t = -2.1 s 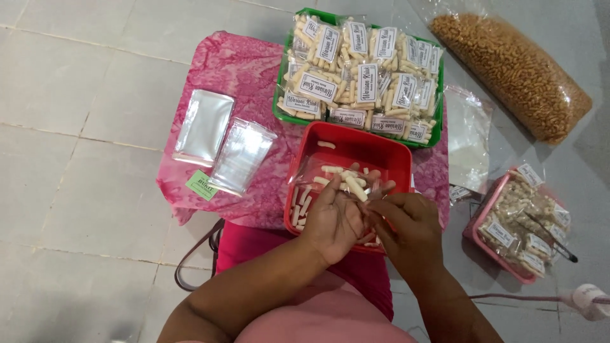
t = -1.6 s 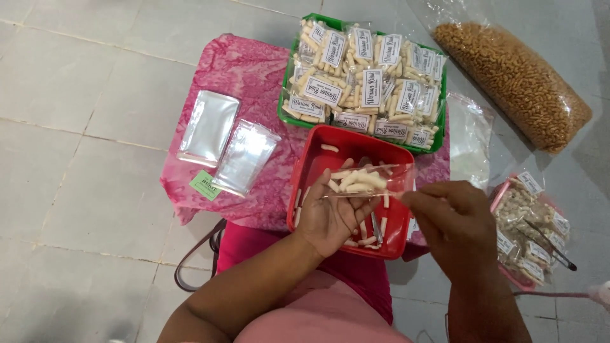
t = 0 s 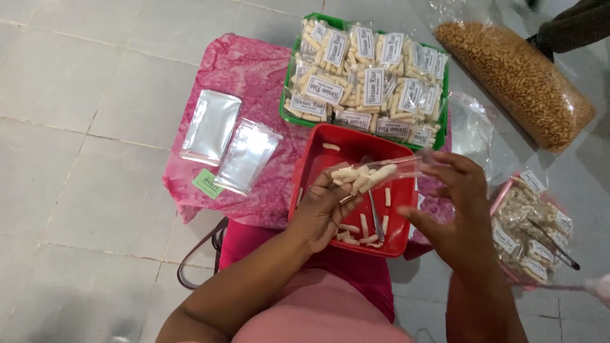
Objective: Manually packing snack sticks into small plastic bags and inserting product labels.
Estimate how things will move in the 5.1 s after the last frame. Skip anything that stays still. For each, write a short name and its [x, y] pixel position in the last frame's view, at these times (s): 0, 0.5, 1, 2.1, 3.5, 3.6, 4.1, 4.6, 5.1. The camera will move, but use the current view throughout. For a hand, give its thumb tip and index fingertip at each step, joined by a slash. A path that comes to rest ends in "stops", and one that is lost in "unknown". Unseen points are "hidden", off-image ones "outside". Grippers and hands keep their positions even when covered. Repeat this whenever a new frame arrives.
clear plastic bag of snack sticks: [373, 176] [374, 196] [373, 194] [303, 173] [297, 173] [301, 173] [322, 179] [328, 186] [335, 188]
metal spoon: [373, 206] [373, 206] [373, 206] [375, 187] [409, 185] [428, 172] [440, 167] [450, 182] [460, 195]
spoonful of white snack sticks: hidden hidden hidden hidden [373, 190] [392, 173] [373, 157] [377, 170] hidden
left hand: [347, 188]/[348, 169] [326, 177]/[325, 151] [361, 219]/[359, 190] [276, 182]/[278, 170] [269, 177]/[278, 171] [271, 176]/[282, 173] [295, 181]/[306, 178] [303, 183]/[316, 172] [301, 184]/[316, 167]
right hand: [398, 213]/[425, 165] [403, 189]/[404, 183] [407, 192]/[405, 191] [398, 202]/[396, 189] [445, 178]/[447, 171] [471, 166]/[479, 159] [465, 171]/[484, 164] [474, 186]/[498, 184] [509, 209]/[533, 213]

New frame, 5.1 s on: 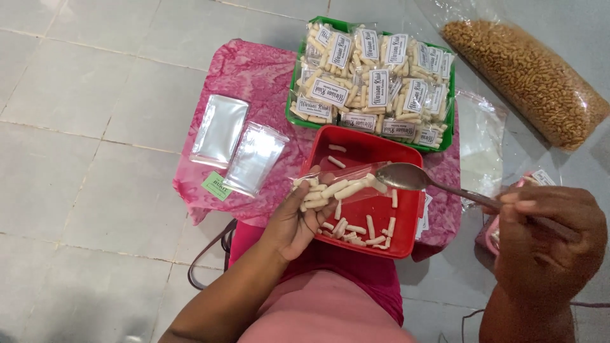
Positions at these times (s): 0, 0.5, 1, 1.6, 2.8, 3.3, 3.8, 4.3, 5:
clear plastic bag of snack sticks: [336, 188] [337, 190] [338, 192] [310, 173] [307, 178] [309, 177] [320, 177] [327, 176] [337, 177]
metal spoon: [459, 192] [452, 217] [435, 220] [412, 170] [352, 201] [390, 188] [445, 157] [442, 168] [453, 188]
spoonful of white snack sticks: hidden hidden hidden hidden hidden [353, 203] [384, 162] [364, 168] hidden
left hand: [302, 184]/[317, 168] [308, 190]/[321, 168] [315, 194]/[315, 167] [276, 184]/[282, 154] [274, 183]/[280, 162] [279, 185]/[282, 166] [290, 186]/[296, 187] [299, 187]/[301, 186] [309, 189]/[312, 183]
right hand: [510, 206]/[533, 209] [479, 238]/[504, 239] [466, 253]/[482, 259] [431, 173]/[437, 163] [365, 192]/[363, 187] [417, 176]/[420, 168] [485, 154]/[497, 142] [473, 176]/[500, 173] [486, 211]/[503, 213]

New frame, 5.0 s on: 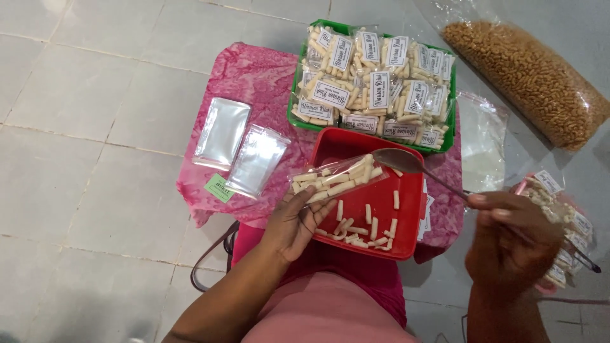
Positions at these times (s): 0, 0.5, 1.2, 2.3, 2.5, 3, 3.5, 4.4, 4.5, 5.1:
clear plastic bag of snack sticks: [336, 179] [336, 180] [339, 190] [350, 191] [348, 192] [345, 189] [344, 193] [344, 194] [343, 192] [325, 183]
metal spoon: [451, 189] [466, 193] [443, 210] [444, 214] [433, 216] [453, 216] [432, 221] [470, 207] [477, 202] [415, 234]
left hand: [309, 191]/[312, 186] [304, 190]/[313, 188] [310, 195]/[322, 178] [324, 204]/[339, 188] [323, 204]/[331, 174] [322, 202]/[332, 173] [328, 208]/[331, 175] [326, 208]/[331, 177] [325, 208]/[329, 176] [293, 189]/[311, 178]
right hand: [485, 211]/[501, 212] [500, 225]/[525, 227] [481, 244]/[504, 242] [476, 251]/[507, 267] [463, 248]/[485, 251] [481, 258]/[524, 266] [470, 252]/[493, 257] [530, 244]/[566, 251] [540, 243]/[573, 247] [430, 258]/[429, 248]

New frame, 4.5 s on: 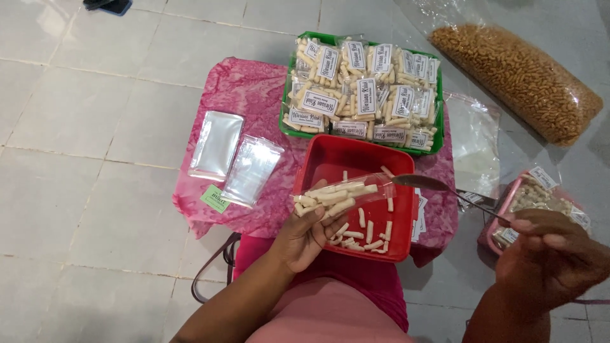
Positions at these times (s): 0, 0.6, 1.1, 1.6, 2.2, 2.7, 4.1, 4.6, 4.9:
clear plastic bag of snack sticks: [338, 196] [320, 188] [335, 191] [367, 212] [364, 209] [357, 218] [355, 239] [365, 231] [366, 228]
metal spoon: [467, 200] [417, 231] [410, 245] [416, 247] stops
left hand: [320, 212]/[325, 181] [289, 195]/[306, 184] [311, 207]/[314, 178] [345, 228]/[345, 202] [363, 216]/[362, 200] [349, 208]/[352, 203] [354, 216]/[354, 214] [363, 235]/[361, 218] [364, 235]/[361, 215]
right hand: [532, 238]/[563, 241] [428, 258]/[426, 248] [400, 307]/[398, 265] [380, 231]/[393, 201] [366, 225]/[373, 199] [371, 216]/[367, 202] [363, 222]/[365, 204] [384, 212]/[383, 206] [383, 213]/[382, 207]

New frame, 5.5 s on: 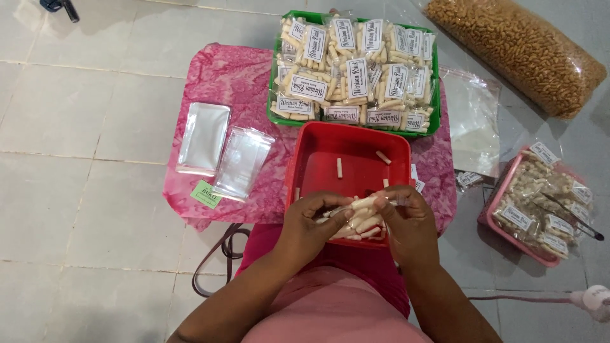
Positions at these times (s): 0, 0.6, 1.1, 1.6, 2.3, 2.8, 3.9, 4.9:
clear plastic bag of snack sticks: [360, 213] [358, 212] [355, 212] [352, 210] [349, 213] [345, 213] [346, 205] [349, 215]
left hand: [351, 215]/[351, 202] [359, 223]/[351, 201] [359, 225]/[345, 185] [345, 216]/[334, 178] [345, 217]/[335, 175] [348, 222]/[337, 177] [345, 216]/[336, 189] [350, 223]/[348, 198]
right hand: [380, 200]/[382, 196] [381, 201]/[382, 188] [383, 203]/[380, 197] [389, 200]/[384, 197] [373, 211]/[376, 194] [363, 213]/[364, 196] [391, 200]/[387, 197] [377, 218]/[383, 207]

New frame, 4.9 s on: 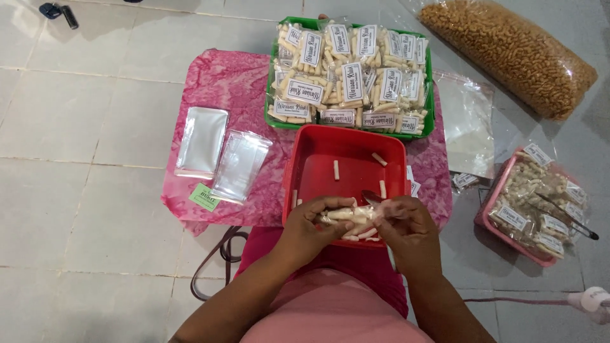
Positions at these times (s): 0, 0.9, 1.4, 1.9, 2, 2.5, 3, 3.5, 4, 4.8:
clear plastic bag of snack sticks: [351, 218] [351, 220] [356, 229] [349, 229] [350, 230] [348, 238] [343, 227] [360, 211] [362, 219] [355, 219]
left hand: [352, 226]/[350, 201] [357, 233]/[352, 201] [358, 235]/[354, 206] [350, 215]/[348, 211] [353, 217]/[351, 213] [346, 214]/[350, 212] [336, 211]/[337, 207] [359, 235]/[353, 205] [357, 230]/[360, 201] [361, 227]/[357, 204]
right hand: [379, 221]/[385, 211] [372, 226]/[371, 221] [375, 218]/[370, 212] [369, 217]/[362, 207] [371, 216]/[363, 208] [356, 221]/[358, 207] [354, 219]/[351, 206] [365, 227]/[376, 202] [376, 210]/[374, 197] [374, 215]/[371, 196]

